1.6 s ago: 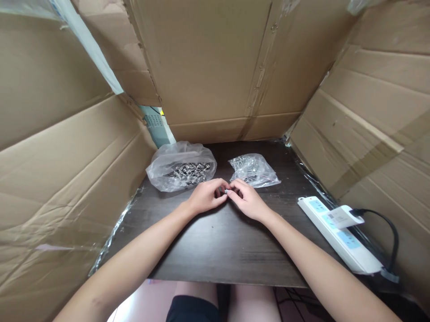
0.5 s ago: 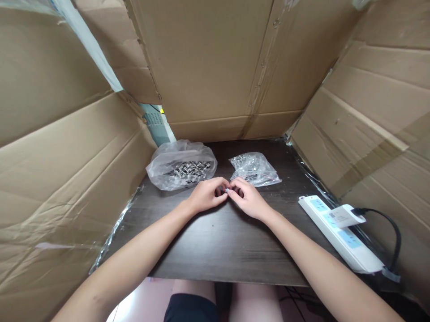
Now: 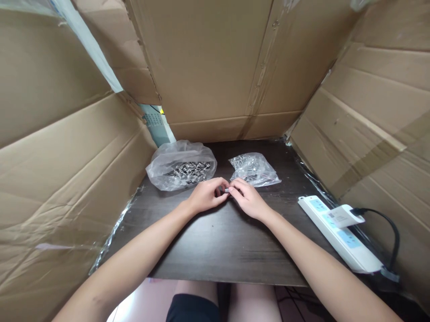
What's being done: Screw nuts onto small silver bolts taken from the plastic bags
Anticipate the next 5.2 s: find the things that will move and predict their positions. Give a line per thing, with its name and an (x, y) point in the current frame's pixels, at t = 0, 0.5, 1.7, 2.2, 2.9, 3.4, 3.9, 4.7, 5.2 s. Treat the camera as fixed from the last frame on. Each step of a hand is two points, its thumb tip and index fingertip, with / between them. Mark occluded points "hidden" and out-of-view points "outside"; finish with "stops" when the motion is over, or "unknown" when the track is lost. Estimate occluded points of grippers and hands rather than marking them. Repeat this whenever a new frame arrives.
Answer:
small silver bolt with nut: (226, 190) (226, 190) (227, 189) (227, 187) (231, 182) (230, 183) (234, 180) (236, 186) (232, 185)
left hand: (227, 194)/(229, 190) (227, 194)/(228, 190) (228, 193)/(229, 188) (229, 190)/(228, 188) (224, 184)/(226, 190) (228, 188)/(227, 190) stops
right hand: (229, 187)/(231, 195) (229, 189)/(231, 196) (230, 188)/(233, 197) (230, 187)/(233, 196) (233, 178)/(232, 185) (232, 179)/(232, 189) (234, 180)/(235, 180) (236, 176)/(240, 191) (234, 178)/(235, 191)

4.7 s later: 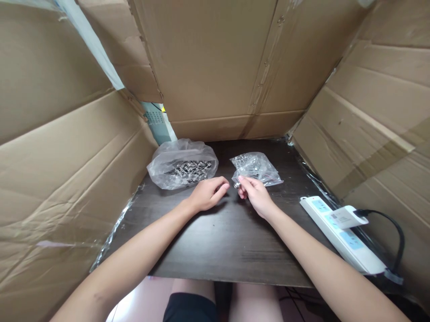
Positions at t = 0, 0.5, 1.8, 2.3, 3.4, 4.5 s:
small silver bolt with nut: (237, 185) (234, 184) (227, 190) (228, 189) (230, 187) (231, 186)
right hand: (238, 175)/(242, 190) (236, 177)/(236, 190) (230, 186)/(233, 196) (231, 186)/(234, 195) (232, 183)/(236, 193) (233, 182)/(236, 191)

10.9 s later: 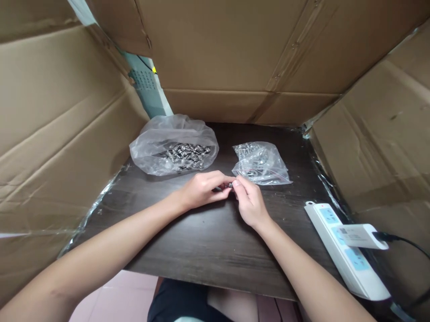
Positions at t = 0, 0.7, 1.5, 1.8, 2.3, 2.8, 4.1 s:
small silver bolt with nut: (231, 185) (231, 177) (233, 184) (231, 183) (232, 181) (231, 183) (226, 174)
left hand: (230, 189)/(235, 183) (230, 183)/(231, 176) (237, 188)/(233, 184) (235, 188)/(230, 183) (232, 186)/(228, 180) (232, 187)/(229, 182) (227, 178)/(225, 173)
right hand: (233, 179)/(237, 194) (232, 178)/(231, 184) (238, 179)/(236, 190) (234, 178)/(233, 189) (232, 180)/(233, 190) (233, 178)/(235, 194) (227, 170)/(229, 185)

